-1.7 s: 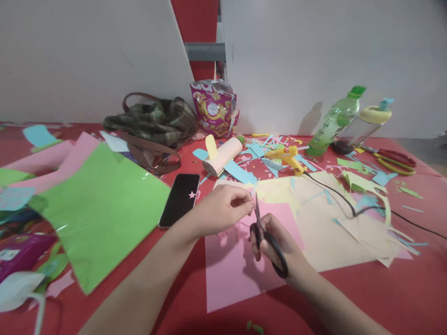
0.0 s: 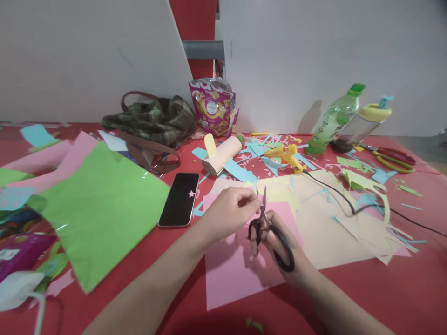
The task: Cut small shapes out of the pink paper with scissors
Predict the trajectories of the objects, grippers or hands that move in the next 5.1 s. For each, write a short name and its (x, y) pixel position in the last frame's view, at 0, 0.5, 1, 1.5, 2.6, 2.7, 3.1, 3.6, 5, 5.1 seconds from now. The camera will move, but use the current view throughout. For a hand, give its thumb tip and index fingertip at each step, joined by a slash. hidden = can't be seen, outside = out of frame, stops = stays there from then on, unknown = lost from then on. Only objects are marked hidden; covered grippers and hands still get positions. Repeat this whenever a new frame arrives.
black-handled scissors: (266, 226) (263, 226) (288, 212) (291, 212) (271, 219) (267, 223) (263, 228) (263, 228) (271, 224) (271, 224)
tiny pink paper cutout: (260, 199) (259, 197) (269, 210) (272, 216) (255, 196) (253, 192) (255, 197) (256, 199) (266, 201) (268, 201)
left hand: (234, 204)/(235, 217) (234, 199)/(233, 214) (239, 211)/(241, 226) (245, 217)/(241, 233) (229, 196)/(223, 209) (227, 191)/(222, 203) (231, 196)/(225, 208) (233, 200)/(225, 213) (241, 203)/(238, 218) (242, 203)/(240, 218)
right hand: (242, 231)/(244, 235) (240, 234)/(241, 233) (247, 219)/(261, 219) (247, 219)/(263, 216) (236, 234)/(249, 224) (236, 237)/(246, 226) (239, 243)/(241, 234) (239, 238)/(241, 233) (248, 228)/(243, 233) (246, 229)/(243, 233)

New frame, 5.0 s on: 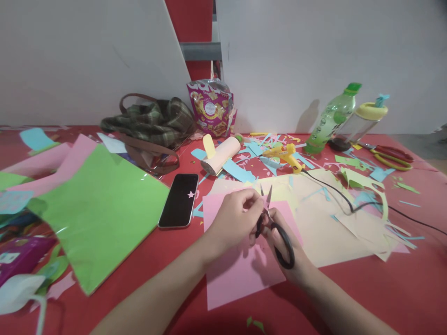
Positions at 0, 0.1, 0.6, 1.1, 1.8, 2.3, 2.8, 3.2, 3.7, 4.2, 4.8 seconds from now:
black-handled scissors: (270, 222) (270, 222) (272, 223) (272, 224) (272, 224) (272, 223) (266, 223) (275, 216) (283, 214) (282, 214) (293, 210)
tiny pink paper cutout: (265, 200) (266, 200) (268, 201) (267, 200) (268, 201) (267, 202) (263, 201) (260, 208) (264, 221) (263, 221) (271, 215)
left hand: (240, 202)/(237, 218) (241, 202)/(239, 218) (242, 204)/(243, 220) (242, 203)/(242, 219) (246, 204)/(244, 219) (244, 203)/(238, 219) (236, 201)/(232, 216) (234, 211)/(228, 225) (236, 225)/(228, 238) (235, 219)/(231, 232) (246, 214)/(244, 227)
right hand: (247, 227)/(243, 232) (245, 228)/(243, 232) (247, 231)/(242, 231) (244, 228)/(240, 230) (250, 233)/(242, 232) (248, 232)/(242, 232) (243, 228)/(246, 232) (251, 220)/(250, 223) (241, 226)/(256, 221) (240, 225)/(255, 219) (249, 216)/(264, 213)

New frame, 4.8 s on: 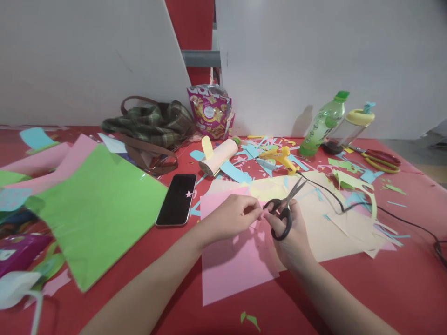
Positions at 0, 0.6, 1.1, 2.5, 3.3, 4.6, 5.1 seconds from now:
black-handled scissors: (284, 207) (264, 214) (264, 227) (267, 233) stops
tiny pink paper cutout: (263, 212) (248, 189) (250, 194) (256, 205) stops
left hand: (239, 211)/(238, 224) (220, 188)/(216, 202) (223, 196)/(217, 208) (228, 209)/(225, 221) (229, 209)/(224, 222) (226, 209)/(220, 224) (227, 211)/(221, 226)
right hand: (243, 214)/(257, 210) (235, 218)/(243, 221) (257, 247)/(244, 234) (263, 256)/(242, 239) (262, 255)/(242, 240) (257, 255)/(246, 244) (256, 252)/(246, 242)

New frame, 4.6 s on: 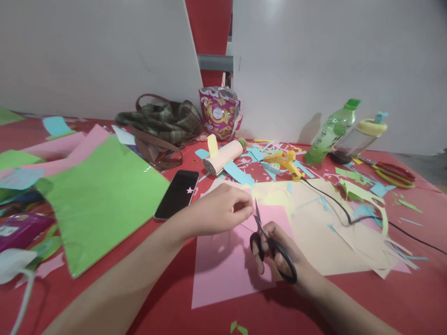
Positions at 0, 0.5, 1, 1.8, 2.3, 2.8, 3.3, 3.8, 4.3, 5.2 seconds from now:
black-handled scissors: (264, 238) (265, 237) (266, 236) (273, 230) (274, 230) (273, 231) (274, 229) (277, 228) (272, 230) (284, 221)
tiny pink paper cutout: (254, 207) (255, 208) (258, 209) (268, 209) (270, 209) (270, 209) (267, 207) (250, 206) (229, 215) hidden
left hand: (227, 209)/(219, 224) (227, 210)/(220, 226) (230, 210)/(222, 221) (240, 208)/(235, 221) (245, 208)/(241, 222) (245, 206)/(243, 222) (242, 204)/(241, 218) (225, 205)/(222, 216) (201, 218)/(199, 226) (188, 209)/(191, 216)
right hand: (256, 260)/(245, 248) (255, 257)/(245, 246) (255, 252)/(246, 244) (260, 243)/(249, 240) (256, 241)/(248, 241) (251, 239)/(249, 240) (250, 233)/(251, 236) (254, 232)/(254, 235) (250, 237)/(250, 238) (256, 227)/(261, 224)

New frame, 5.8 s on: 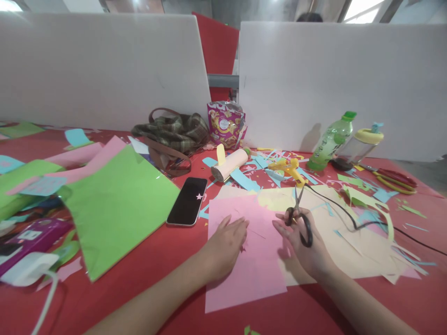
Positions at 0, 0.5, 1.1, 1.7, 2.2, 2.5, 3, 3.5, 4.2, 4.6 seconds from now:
black-handled scissors: (297, 214) (295, 215) (281, 207) (293, 207) (294, 208) (292, 209) (292, 209) (294, 208) (260, 242) (256, 245)
small pink paper rectangle: (258, 216) (258, 216) (260, 214) (262, 207) (260, 216) (257, 221) (257, 225) (258, 227) (239, 210) (236, 210)
left hand: (218, 244)/(228, 228) (221, 247)/(232, 239) (220, 248)/(227, 252) (221, 239)/(225, 244) (214, 221)/(214, 224) (217, 220)/(214, 225) (216, 221)/(210, 225) (219, 225)/(214, 219) (209, 212)/(201, 215) (208, 210)/(202, 213)
right hand: (272, 219)/(273, 219) (264, 216)/(269, 215) (250, 211)/(261, 208) (260, 212)/(277, 207) (259, 216)/(277, 209) (256, 217)/(272, 210) (256, 219)/(272, 210) (258, 215)/(275, 210) (235, 251)/(241, 254) (233, 254)/(237, 261)

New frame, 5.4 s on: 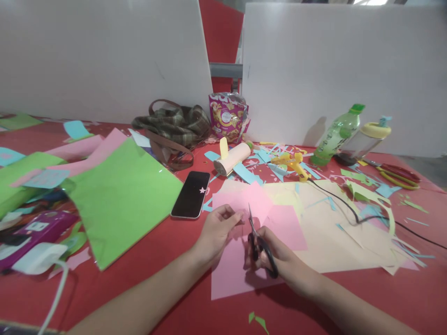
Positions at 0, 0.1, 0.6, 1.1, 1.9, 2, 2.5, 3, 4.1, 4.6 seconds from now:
black-handled scissors: (256, 238) (256, 238) (255, 241) (256, 242) (255, 243) (257, 242) (257, 240) (255, 239) (255, 246) (255, 253)
small pink paper rectangle: (250, 207) (251, 207) (255, 206) (259, 207) (257, 208) (259, 208) (257, 211) (260, 216) (254, 229) (250, 235)
left hand: (220, 214)/(213, 221) (220, 215)/(213, 222) (221, 214)/(214, 220) (221, 214)/(214, 210) (219, 218)/(213, 206) (220, 219)/(214, 207) (220, 220)/(216, 205) (221, 226)/(219, 210) (213, 233)/(217, 217) (207, 242)/(215, 228)
right hand: (232, 256)/(234, 252) (234, 251)/(235, 252) (231, 250)/(237, 253) (227, 251)/(241, 256) (235, 256)/(244, 258) (238, 254)/(243, 258) (243, 244)/(238, 263) (247, 253)/(236, 255) (242, 257)/(243, 263) (238, 268)/(248, 267)

